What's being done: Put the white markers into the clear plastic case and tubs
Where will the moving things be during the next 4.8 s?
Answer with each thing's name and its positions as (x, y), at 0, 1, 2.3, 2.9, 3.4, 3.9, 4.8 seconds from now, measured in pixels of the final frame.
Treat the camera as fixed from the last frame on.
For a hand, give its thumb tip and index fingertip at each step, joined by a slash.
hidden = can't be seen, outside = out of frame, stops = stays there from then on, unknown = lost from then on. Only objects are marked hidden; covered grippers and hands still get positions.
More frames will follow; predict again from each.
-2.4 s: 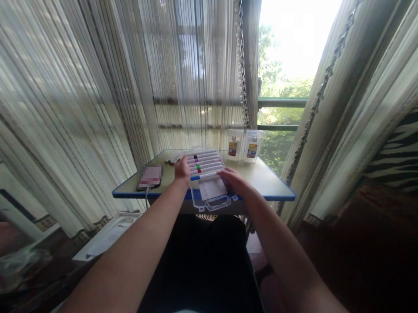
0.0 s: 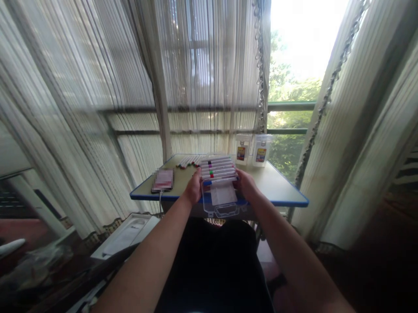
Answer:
clear plastic marker case: (220, 183) (230, 175) (233, 174) (222, 180) (221, 183) (220, 186) (221, 188)
white marker with blue cap: (219, 181) (229, 171) (235, 171) (221, 179) (220, 181) (218, 185) (219, 185)
white marker with green band: hidden (205, 178) (198, 166) (195, 169) (198, 173) (196, 173) (219, 160)
left hand: (203, 168)/(210, 166) (201, 180)/(202, 180) (197, 175)/(196, 175) (198, 174)/(196, 174) (203, 176)/(199, 175) (205, 176)/(199, 178) (230, 165)/(228, 168)
right hand: (233, 169)/(230, 172) (246, 167)/(241, 167) (250, 167)/(244, 165) (235, 169)/(230, 169) (231, 172)/(228, 174) (228, 176)/(228, 174) (229, 170)/(229, 165)

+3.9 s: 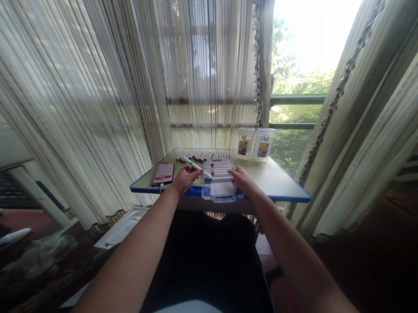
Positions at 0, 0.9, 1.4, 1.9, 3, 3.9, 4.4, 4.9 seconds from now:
white marker with green band: (197, 167) (220, 154) (221, 167) (221, 180) stops
left hand: (205, 170)/(199, 172) (231, 159)/(229, 162) (207, 165)/(205, 163) (207, 172)/(205, 169) (206, 172)/(206, 168) (206, 171)/(205, 168) (210, 176)/(205, 166) (208, 173)/(203, 162)
right hand: (229, 170)/(229, 168) (230, 164)/(230, 160) (240, 168)/(239, 165) (236, 180)/(234, 177) (235, 180)/(232, 179) (230, 183)/(229, 182) (231, 180)/(229, 176) (233, 174)/(232, 165)

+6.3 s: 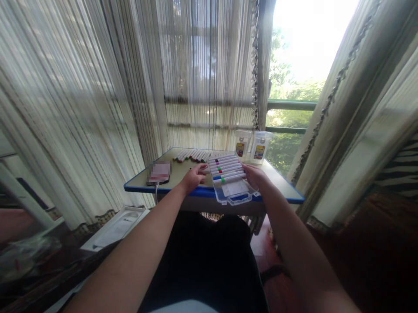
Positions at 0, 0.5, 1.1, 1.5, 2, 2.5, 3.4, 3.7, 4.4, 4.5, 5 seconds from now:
white marker: hidden (207, 171) (206, 173) (205, 163) (218, 172) (219, 175) (201, 161) (196, 162) (217, 160) (218, 161) (219, 164)
left hand: (204, 177)/(207, 165) (205, 176)/(205, 172) (200, 174)/(200, 175) (195, 165)/(198, 170) (207, 169)/(205, 178) (212, 173)/(208, 180) (205, 169)/(202, 168) (205, 167)/(203, 168) (231, 165)/(229, 166) (232, 166)/(230, 166) (215, 162)/(214, 162)
right hand: (240, 164)/(238, 166) (242, 161)/(239, 163) (243, 164)/(242, 165) (240, 167)/(238, 169) (232, 169)/(231, 175) (231, 174)/(228, 172) (234, 167)/(231, 167) (233, 167)/(231, 167) (232, 169)/(231, 164) stops

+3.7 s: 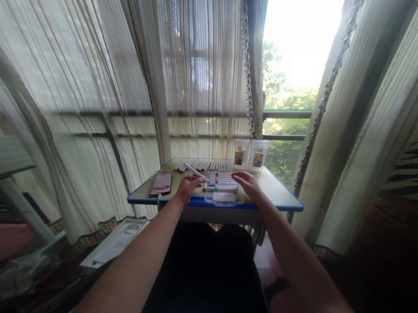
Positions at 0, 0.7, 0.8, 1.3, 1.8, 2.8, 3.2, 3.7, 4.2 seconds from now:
white marker: (197, 172) (217, 170) (218, 171) (219, 174) (225, 182) (230, 186) (230, 187) (228, 187) (226, 190)
left hand: (206, 177)/(203, 178) (230, 174)/(228, 176) (231, 175)/(229, 176) (215, 172)/(214, 172) (216, 182)/(214, 181) (214, 194)/(216, 193) (210, 195)/(217, 190) stops
right hand: (232, 177)/(230, 177) (232, 178)/(230, 173) (232, 178)/(230, 173) (232, 178)/(230, 173) (233, 183)/(231, 181) (244, 182)/(243, 181) (244, 183)/(243, 182) (242, 184)/(241, 184) (241, 191)/(240, 189)

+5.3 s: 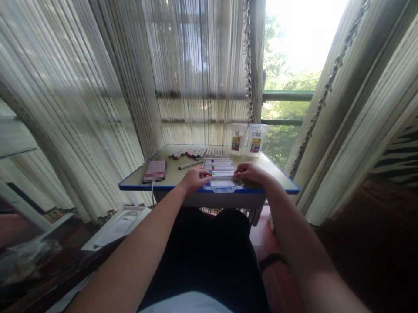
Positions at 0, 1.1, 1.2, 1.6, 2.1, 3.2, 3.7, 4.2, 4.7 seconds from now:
left hand: (211, 178)/(212, 177) (206, 179)/(211, 177) (206, 179)/(211, 177) (206, 178)/(210, 177) (206, 178)/(210, 177) (199, 174)/(202, 170) (200, 172)/(200, 169) (200, 171)/(198, 173) (190, 167)/(191, 170)

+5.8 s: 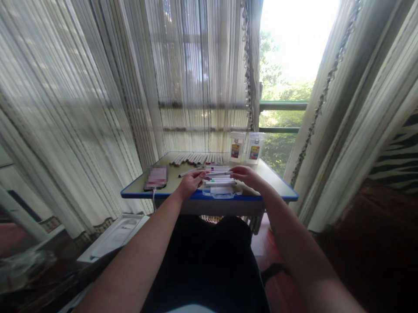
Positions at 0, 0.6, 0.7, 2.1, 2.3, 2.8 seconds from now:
white marker with gray cap: (218, 173) (222, 175) (221, 171) (225, 181) (226, 182) (230, 184)
left hand: (207, 172)/(210, 174) (228, 171)/(225, 171) (225, 167)/(222, 168) (209, 183)/(216, 184) stops
right hand: (230, 175)/(228, 173) (230, 164)/(228, 158) (229, 165)/(227, 159) (237, 183)/(235, 181) (237, 184)/(235, 183) (245, 183)/(242, 181)

